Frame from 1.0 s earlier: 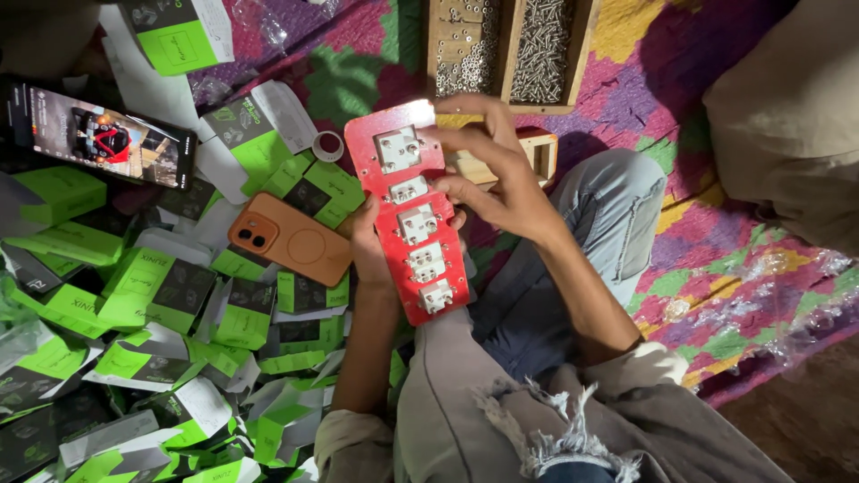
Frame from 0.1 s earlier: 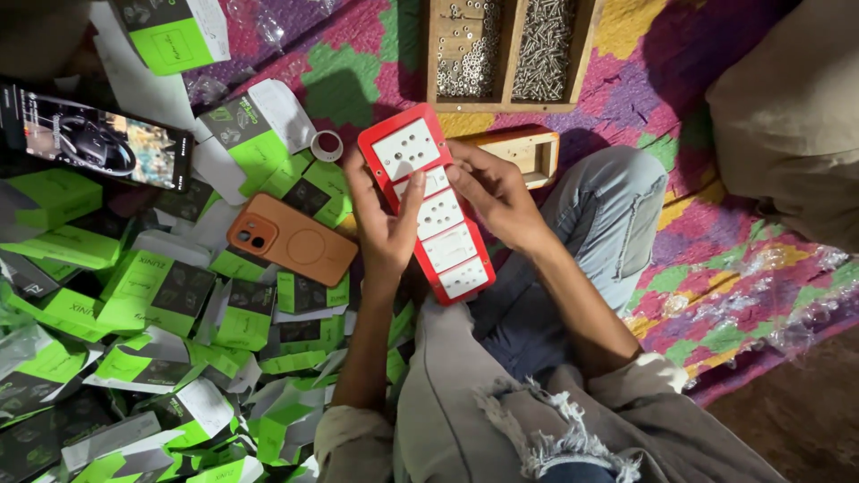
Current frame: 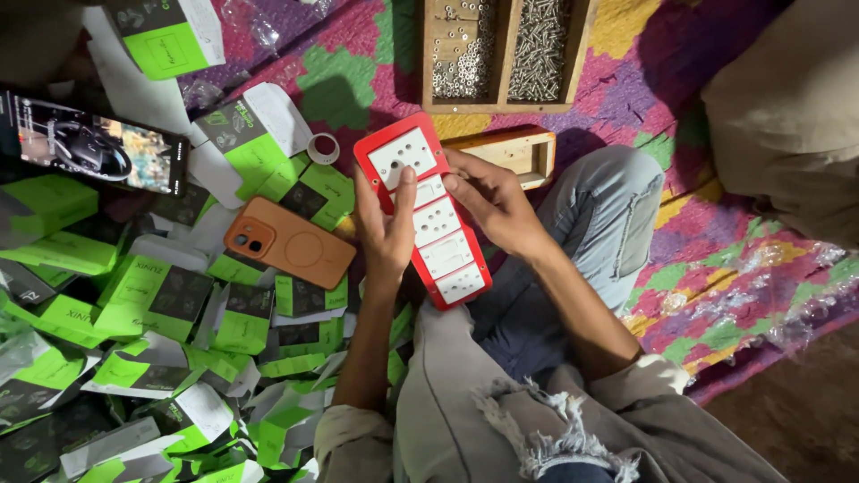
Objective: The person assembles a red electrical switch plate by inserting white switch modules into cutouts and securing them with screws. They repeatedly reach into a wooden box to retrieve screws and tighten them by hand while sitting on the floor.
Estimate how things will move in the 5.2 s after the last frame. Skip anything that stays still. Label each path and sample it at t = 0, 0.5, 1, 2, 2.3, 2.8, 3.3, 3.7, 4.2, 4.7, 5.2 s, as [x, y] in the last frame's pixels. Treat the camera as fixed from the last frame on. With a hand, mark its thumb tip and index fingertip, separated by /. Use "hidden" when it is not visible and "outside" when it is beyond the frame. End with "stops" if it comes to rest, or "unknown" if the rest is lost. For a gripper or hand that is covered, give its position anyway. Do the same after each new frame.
red switch plate with white modules: [424, 212] [424, 214] [430, 213] [432, 210] [418, 199] [422, 214] [439, 209] [440, 212] [445, 209] [439, 211] [418, 202]
small metal screw: hidden hidden hidden [503, 139] [490, 138] [447, 159] [469, 158] [472, 162] [472, 162] hidden hidden
left hand: [406, 172]/[393, 149] [404, 167]/[394, 148] [417, 171]/[408, 153] [422, 164]/[408, 147] [401, 153]/[386, 132] [414, 176]/[393, 157] [444, 176]/[422, 155] [445, 178]/[427, 157] [450, 180]/[432, 159] [444, 180]/[426, 159] [392, 165]/[359, 132]
right hand: [447, 183]/[432, 154] [524, 80]/[529, 63] [534, 62]/[533, 52] [515, 122]/[525, 118] [502, 127]/[501, 125] [460, 159]/[460, 157] [478, 151]/[477, 151] [477, 160]/[481, 158] [474, 162]/[482, 159] [463, 165]/[468, 130] [444, 231]/[449, 159]

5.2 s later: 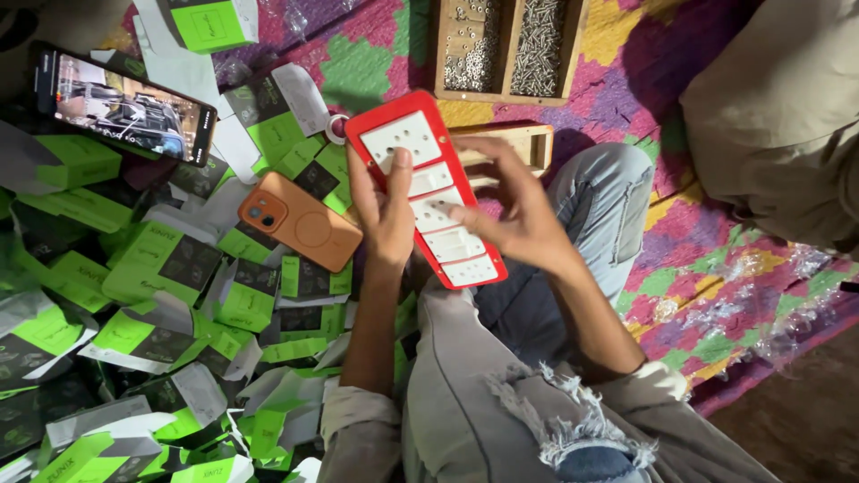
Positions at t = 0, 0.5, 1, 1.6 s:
red switch plate with white modules: [427, 192] [431, 171] [401, 177] [386, 182]
left hand: [401, 158]/[371, 127] [474, 184]/[416, 127] [395, 164]/[367, 122] [338, 154]/[382, 118]
right hand: [453, 217]/[458, 148] [446, 213]/[446, 161] [437, 253]/[404, 183] [470, 46]/[441, 30]

